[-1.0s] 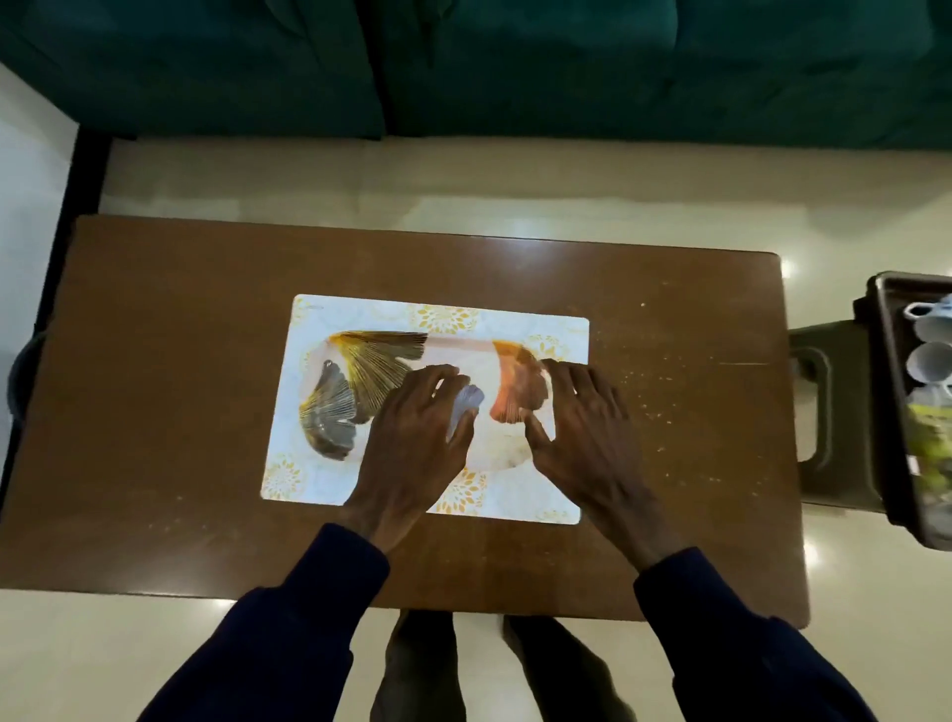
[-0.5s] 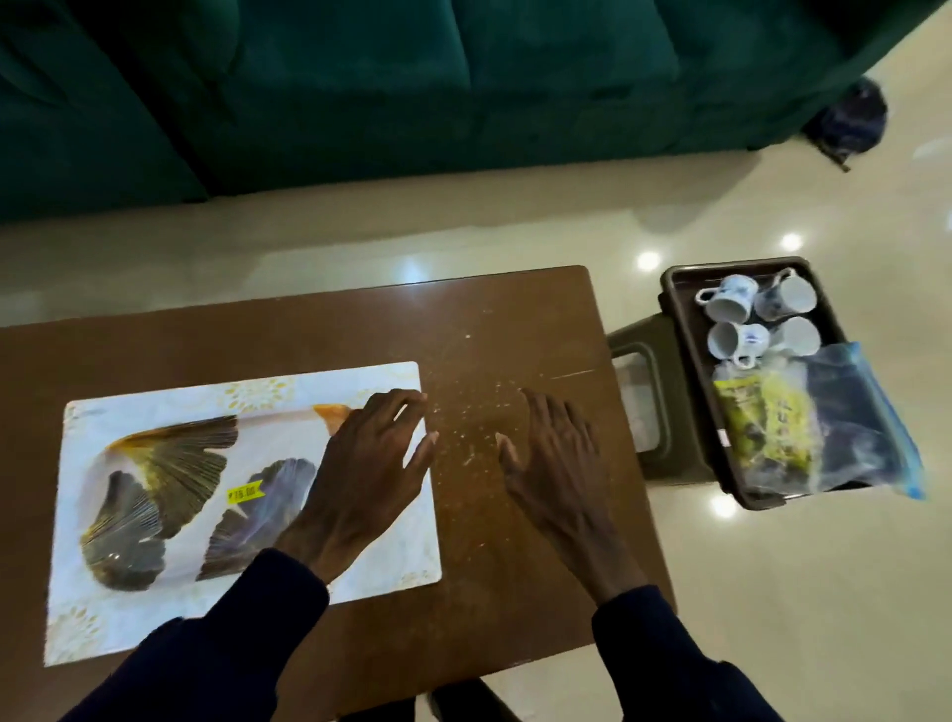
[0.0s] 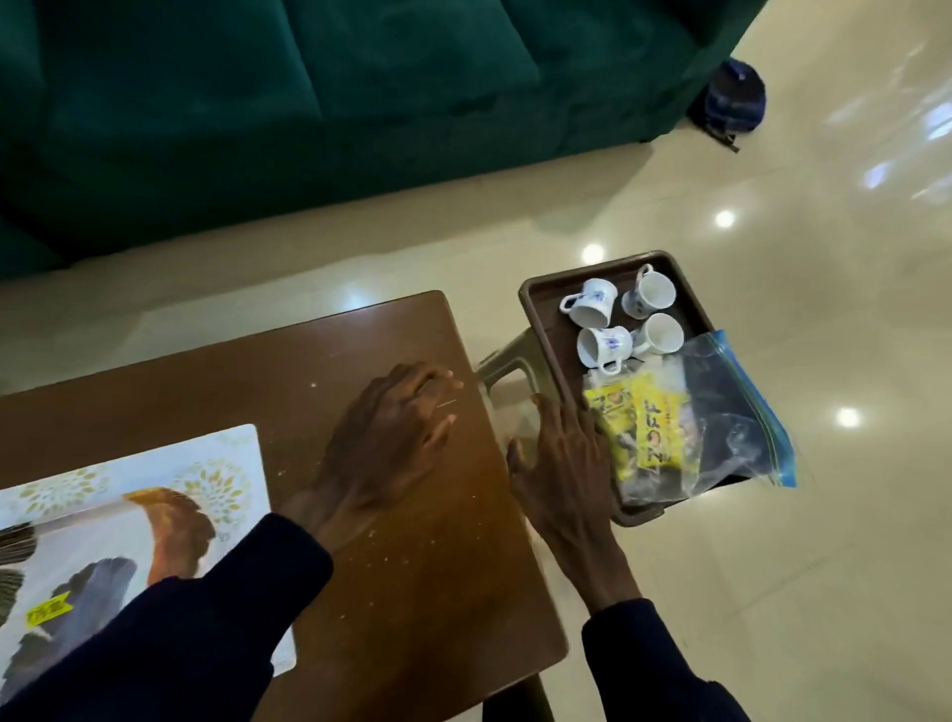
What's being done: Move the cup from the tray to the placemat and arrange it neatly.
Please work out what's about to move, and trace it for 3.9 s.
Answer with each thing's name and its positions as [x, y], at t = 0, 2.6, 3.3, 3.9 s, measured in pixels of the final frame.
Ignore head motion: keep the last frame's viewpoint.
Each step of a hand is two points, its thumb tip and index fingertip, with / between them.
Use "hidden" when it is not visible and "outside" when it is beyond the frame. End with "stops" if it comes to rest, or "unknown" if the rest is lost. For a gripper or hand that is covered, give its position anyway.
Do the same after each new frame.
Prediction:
white cup with blue print: [604, 348] [92, 577] outside outside
white cup with blue print: [659, 336] [199, 525] [59, 621] [39, 633]
left hand: [450, 414]/[456, 374] [115, 588]/[24, 567] outside outside
right hand: [510, 443]/[536, 404] [178, 577]/[185, 494] [52, 662]/[41, 599] [32, 679]/[20, 608]

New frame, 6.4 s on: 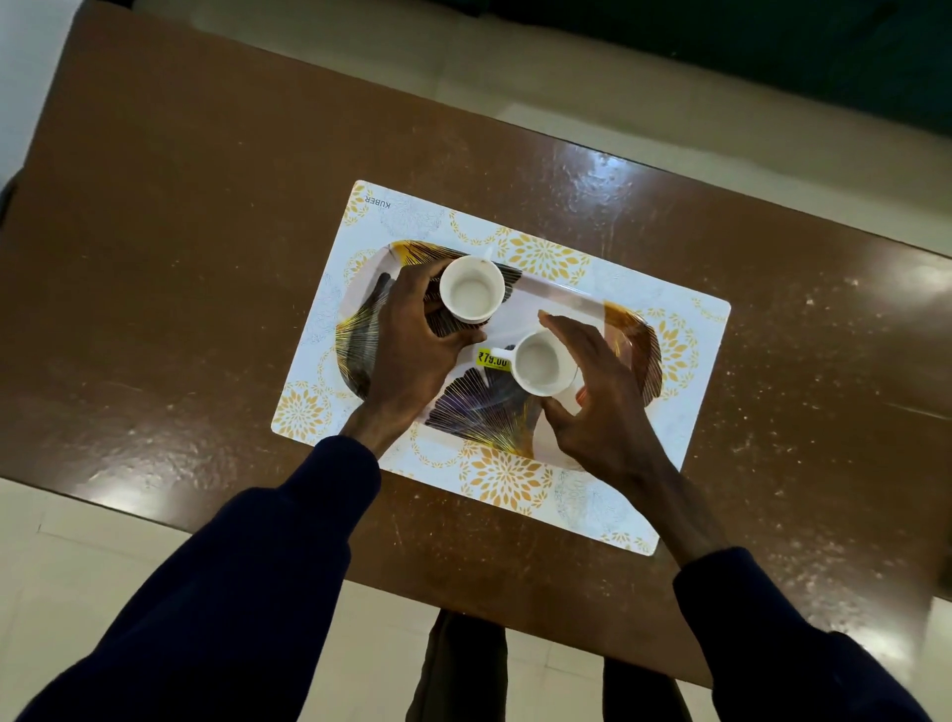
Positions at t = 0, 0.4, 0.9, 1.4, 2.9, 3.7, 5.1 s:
white cup with blue print: [543, 363] [541, 330] [549, 316] stops
left hand: [485, 331]/[448, 269] [485, 319]/[455, 264] [477, 317]/[451, 264] [481, 317]/[456, 262] [665, 362]/[669, 356] outside outside
right hand: [532, 399]/[550, 319] [511, 348]/[563, 298] [519, 343]/[575, 288] [528, 340]/[584, 298] [734, 386]/[769, 340] outside outside

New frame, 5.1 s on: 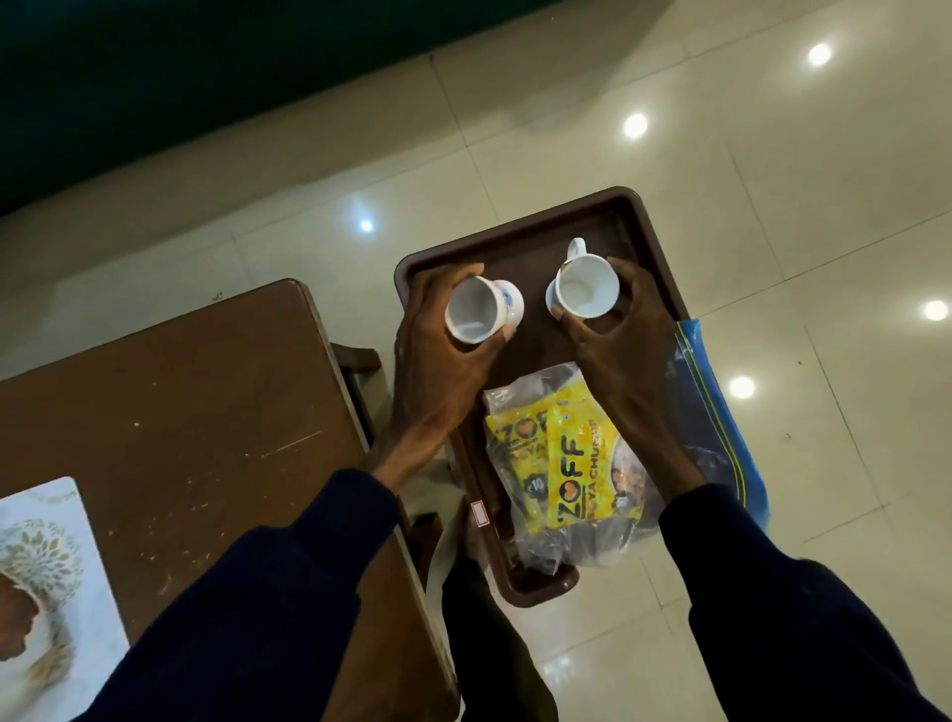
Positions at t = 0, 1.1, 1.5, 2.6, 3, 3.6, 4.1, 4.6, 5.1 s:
white cup with blue print: [482, 310] outside outside outside outside outside outside outside outside
white cup with blue print: [585, 287] outside outside outside outside outside outside outside outside
left hand: [511, 322]/[471, 268] outside outside outside outside outside outside outside outside
right hand: [554, 304]/[604, 265] outside outside outside outside outside outside outside outside

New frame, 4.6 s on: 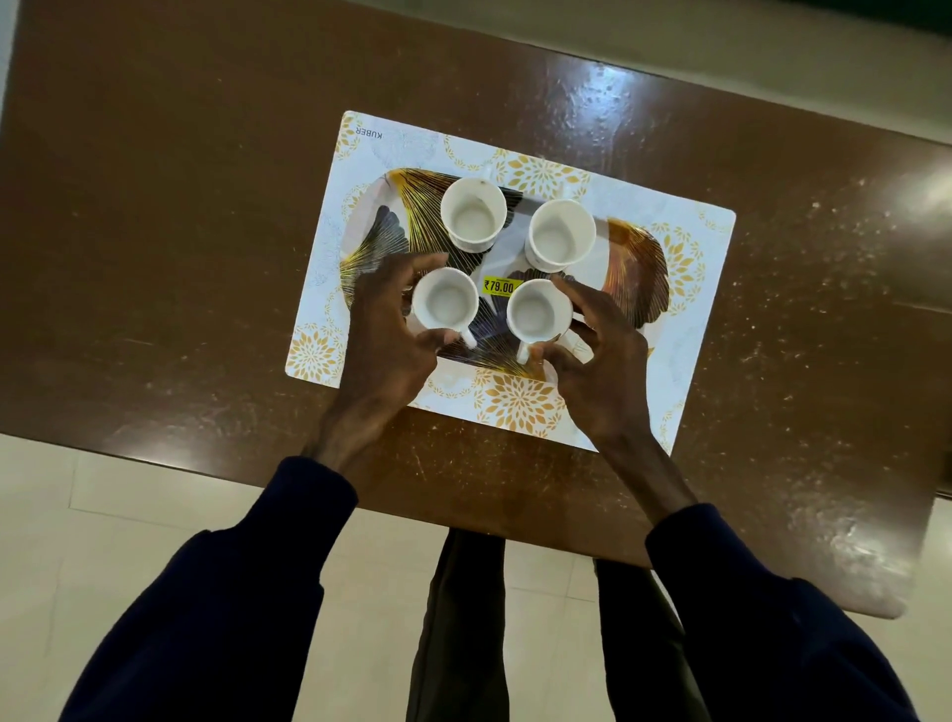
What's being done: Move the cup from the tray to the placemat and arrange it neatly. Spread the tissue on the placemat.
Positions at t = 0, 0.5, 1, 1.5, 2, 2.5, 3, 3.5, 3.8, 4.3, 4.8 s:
left hand: [458, 336]/[436, 261] [459, 324]/[428, 263] [455, 320]/[426, 261] [453, 322]/[428, 261] [441, 271]/[422, 249] [637, 233]/[628, 231] outside outside outside outside outside
right hand: [537, 347]/[562, 282] [536, 346]/[562, 279] [528, 346]/[556, 280] [531, 342]/[555, 274] [558, 331]/[582, 273] [752, 265]/[753, 242] outside outside outside outside outside

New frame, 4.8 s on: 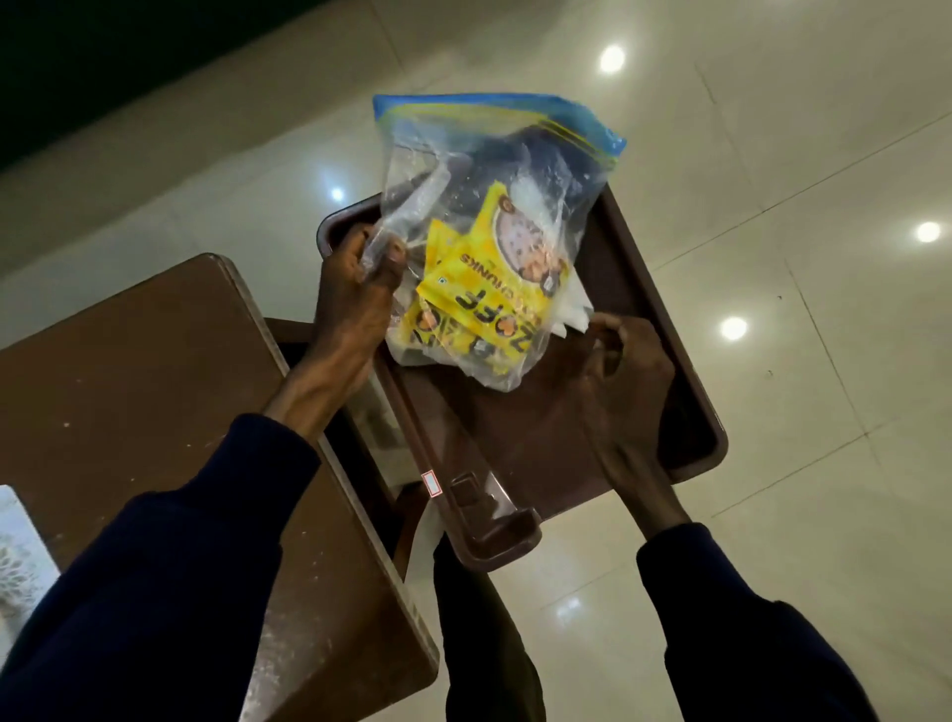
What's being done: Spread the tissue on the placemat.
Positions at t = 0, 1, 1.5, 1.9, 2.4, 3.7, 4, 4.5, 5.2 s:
clear zip bag with yellow packets: [488, 238] [458, 213] [497, 218] [497, 233] stops
white folded tissues: [573, 305] [573, 305] [531, 406] [515, 415] [513, 426] [484, 442] [478, 443] [474, 428] [378, 440]
left hand: [405, 236]/[407, 235] [385, 259]/[379, 243] [440, 271]/[451, 264] [458, 367]/[408, 326] [474, 430]/[425, 373] [446, 422]/[454, 421] [460, 437]/[442, 422] [438, 436]/[434, 412] [334, 446]/[340, 443]
right hand: [601, 339]/[595, 317] [572, 431]/[582, 418] [547, 391]/[584, 376] [534, 409]/[538, 410] [523, 424]/[535, 406] [493, 421]/[532, 369] [494, 427]/[534, 371] [546, 407]/[552, 394] [508, 420]/[526, 421]

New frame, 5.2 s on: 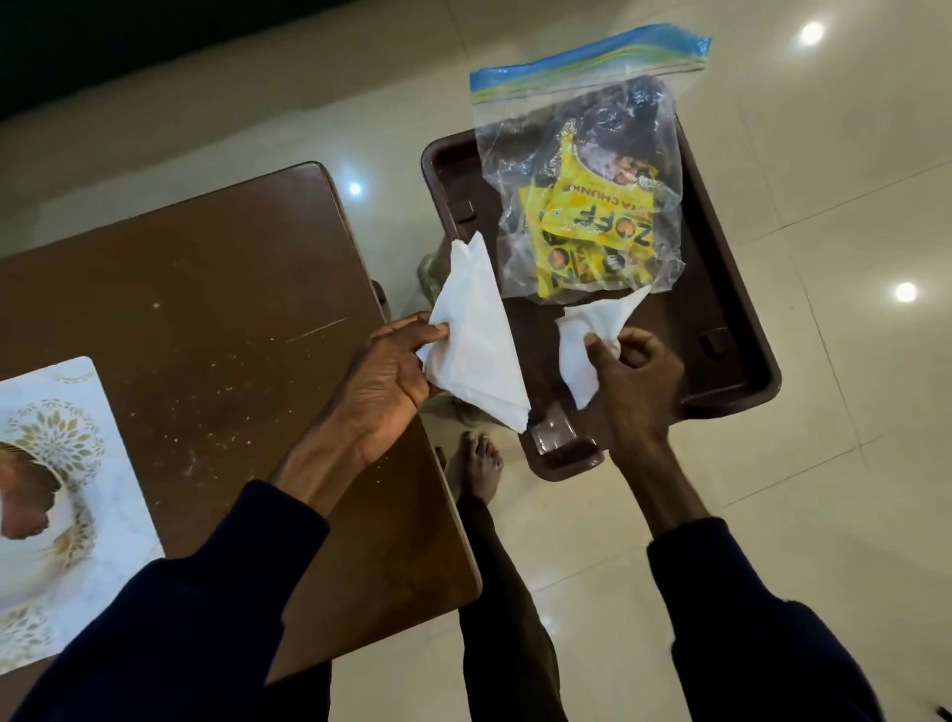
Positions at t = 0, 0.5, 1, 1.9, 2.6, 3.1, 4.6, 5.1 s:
white folded tissues: [476, 335] [294, 362] [113, 432] [68, 536] [17, 503] outside [85, 506] [25, 477]
left hand: [443, 328]/[457, 318] [260, 352]/[257, 342] [84, 476]/[110, 405] outside/[56, 474] outside/[38, 485] outside [75, 520]/[80, 501] [19, 508]/[18, 501]
right hand: [589, 337]/[603, 342] [375, 325]/[405, 275] [99, 440]/[152, 380] [60, 551]/[84, 485] outside/[90, 477] outside/[8, 480] [85, 499]/[122, 467] unknown

